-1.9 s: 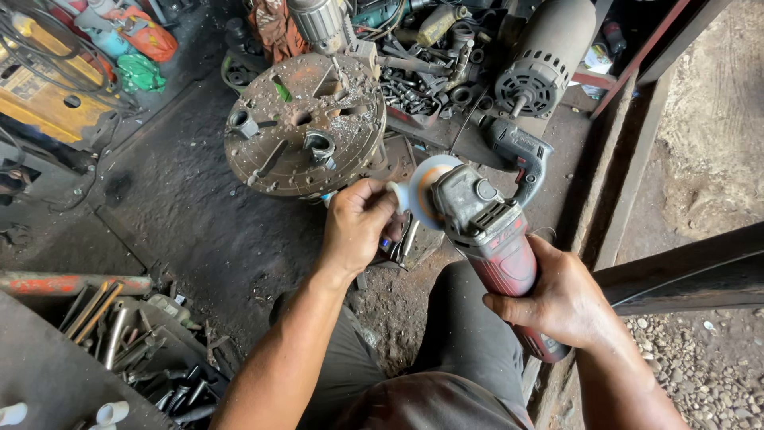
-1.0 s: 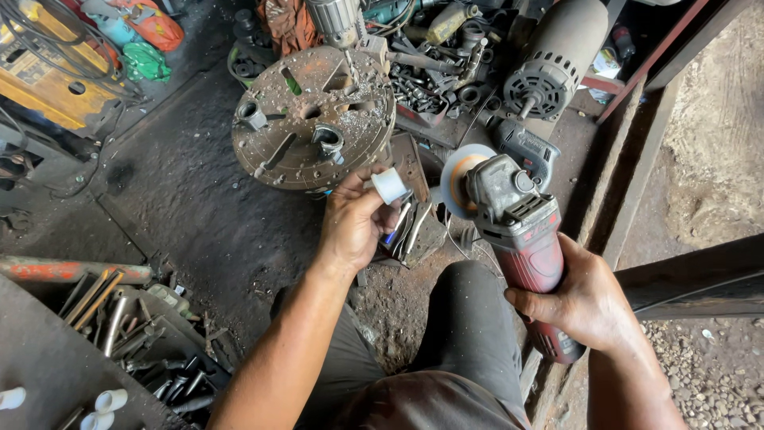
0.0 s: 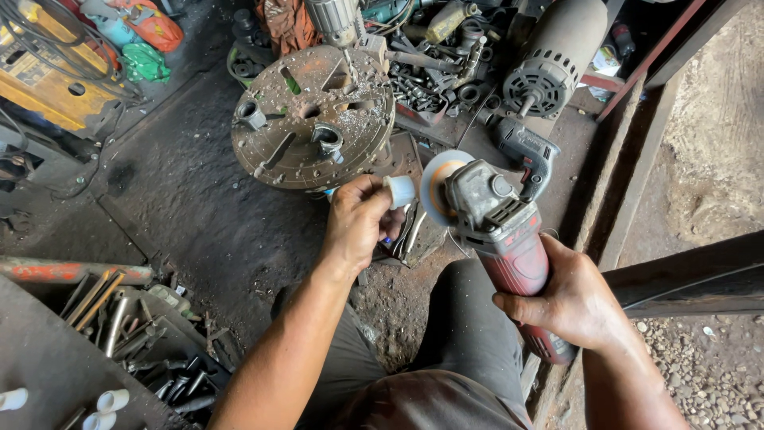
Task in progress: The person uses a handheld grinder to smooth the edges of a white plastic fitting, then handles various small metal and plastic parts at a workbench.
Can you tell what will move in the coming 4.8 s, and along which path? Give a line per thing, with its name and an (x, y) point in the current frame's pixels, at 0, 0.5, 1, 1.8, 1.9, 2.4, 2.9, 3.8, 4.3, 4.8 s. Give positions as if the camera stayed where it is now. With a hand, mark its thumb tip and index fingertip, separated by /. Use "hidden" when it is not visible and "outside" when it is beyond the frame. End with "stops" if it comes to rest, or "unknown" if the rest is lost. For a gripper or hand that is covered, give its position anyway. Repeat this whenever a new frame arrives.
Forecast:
red angle grinder: (507, 251) (498, 250) (502, 249) (515, 201) (506, 200) (497, 205) (521, 216) (473, 221) (450, 227) (441, 203)
white plastic fitting: (400, 191) (396, 196) (401, 193) (488, 340) (487, 338) (478, 327) (415, 299) (313, 294) (295, 296) (297, 294)
left hand: (402, 190)/(397, 197) (399, 191)/(405, 198) (397, 191)/(402, 196) (492, 328)/(494, 329) (492, 325)/(493, 325) (477, 315)/(482, 315) (413, 295)/(420, 287) (314, 299)/(315, 289) (299, 306)/(299, 290) (300, 299)/(302, 288)
right hand: (502, 301)/(518, 268) (484, 303)/(509, 259) (490, 300)/(513, 258) (509, 203)/(503, 211) (501, 203)/(496, 211) (503, 201)/(482, 216) (546, 222)/(492, 224) (466, 232)/(475, 236) (446, 234)/(452, 238) (449, 223)/(447, 219)

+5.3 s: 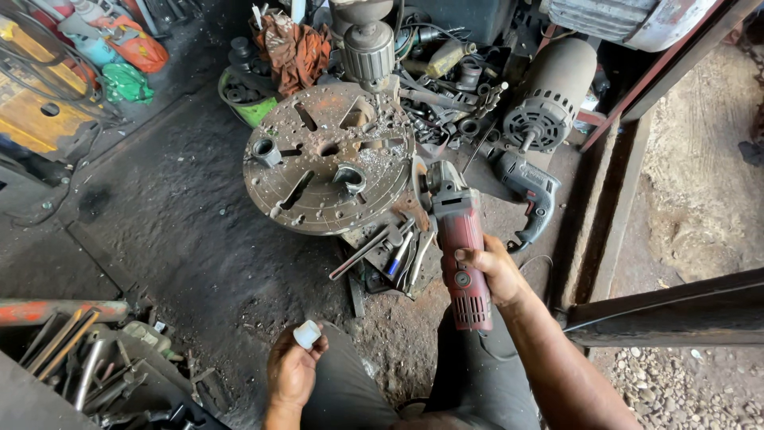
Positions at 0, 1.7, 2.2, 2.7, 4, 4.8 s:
red angle grinder: (461, 242) (476, 97) (479, 101) (471, 128) stops
white plastic fitting: (307, 334) hidden hidden (326, 326) (417, 274) (412, 262)
right hand: (458, 255)/(454, 251) (468, 133)/(471, 114) (441, 151)/(461, 120) (439, 212)/(435, 199) (439, 289)/(446, 272) (420, 279)/(423, 244)

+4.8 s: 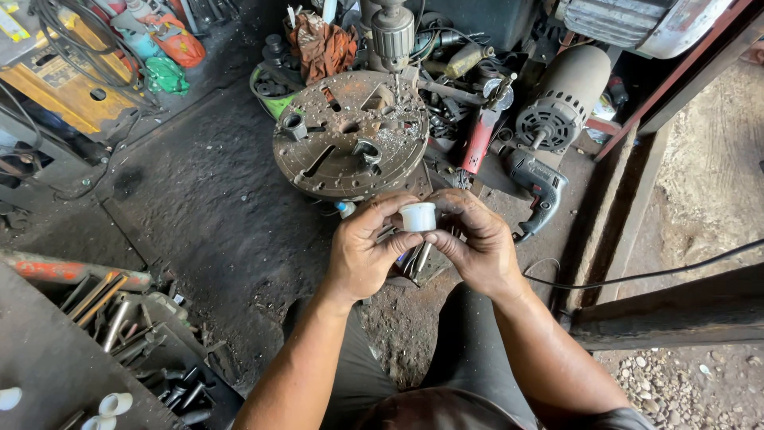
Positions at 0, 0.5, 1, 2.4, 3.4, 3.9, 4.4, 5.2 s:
white plastic fitting: (418, 217) (438, 193) (441, 164) (414, 130) (410, 128) (401, 116) (397, 110) (397, 108)
cut-open metal hex nut: (366, 154) (366, 154) (366, 154) (325, 159) (305, 161) stops
left hand: (420, 236)/(413, 198) outside unknown
right hand: (425, 234)/(429, 203) (444, 211)/(445, 190) (444, 173)/(448, 158) (419, 136)/(421, 126) (417, 140)/(418, 124) (402, 125)/(403, 112) (399, 118)/(400, 106) (400, 115)/(399, 104)

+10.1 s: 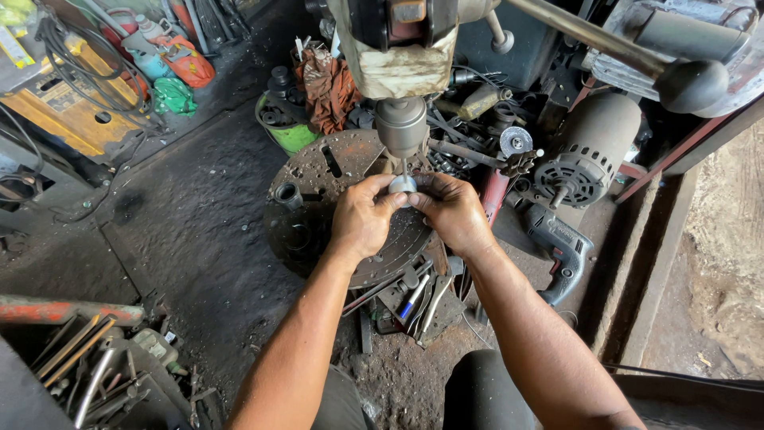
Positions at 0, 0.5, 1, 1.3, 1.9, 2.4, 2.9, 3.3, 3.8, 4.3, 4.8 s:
white plastic fitting: (402, 184) (402, 183) (402, 183) (402, 183) (402, 181) (400, 182) (400, 181) (401, 183) (430, 288) (430, 310) (444, 308)
left hand: (407, 193)/(402, 181) (406, 192)/(401, 180) (406, 191)/(401, 179) (407, 191)/(402, 179) (405, 189)/(400, 179) (404, 189)/(399, 177) (401, 188)/(399, 178) (401, 195)/(396, 183) (424, 314)/(411, 276) (418, 313)/(418, 307) (441, 361)/(425, 341)
right hand: (402, 195)/(405, 178) (401, 192)/(403, 176) (404, 192)/(405, 177) (405, 192)/(407, 178) (404, 190)/(406, 175) (403, 191)/(406, 177) (404, 194)/(408, 181) (407, 195)/(413, 184) (432, 300)/(444, 265) (429, 326)/(435, 308) (442, 320)/(451, 287)

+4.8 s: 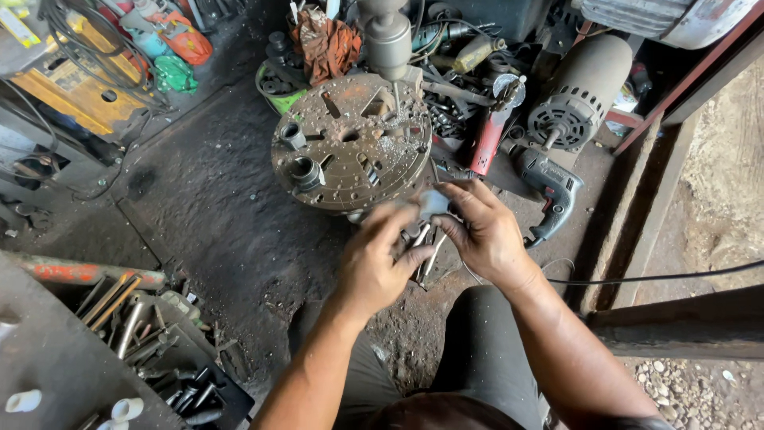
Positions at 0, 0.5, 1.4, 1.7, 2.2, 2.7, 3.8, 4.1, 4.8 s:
white plastic fitting: (432, 204) (421, 198) (406, 137) (400, 125) (397, 120) stops
left hand: (430, 247)/(417, 234) (417, 218)/(412, 185) (406, 149)/(399, 134) (399, 132)/(392, 124) (397, 125)/(392, 121) stops
right hand: (432, 217)/(438, 187) (428, 216)/(431, 186) (408, 146)/(411, 135) (407, 136)/(408, 124) (396, 124)/(402, 122) (397, 120)/(402, 122) (399, 122)/(400, 117) stops

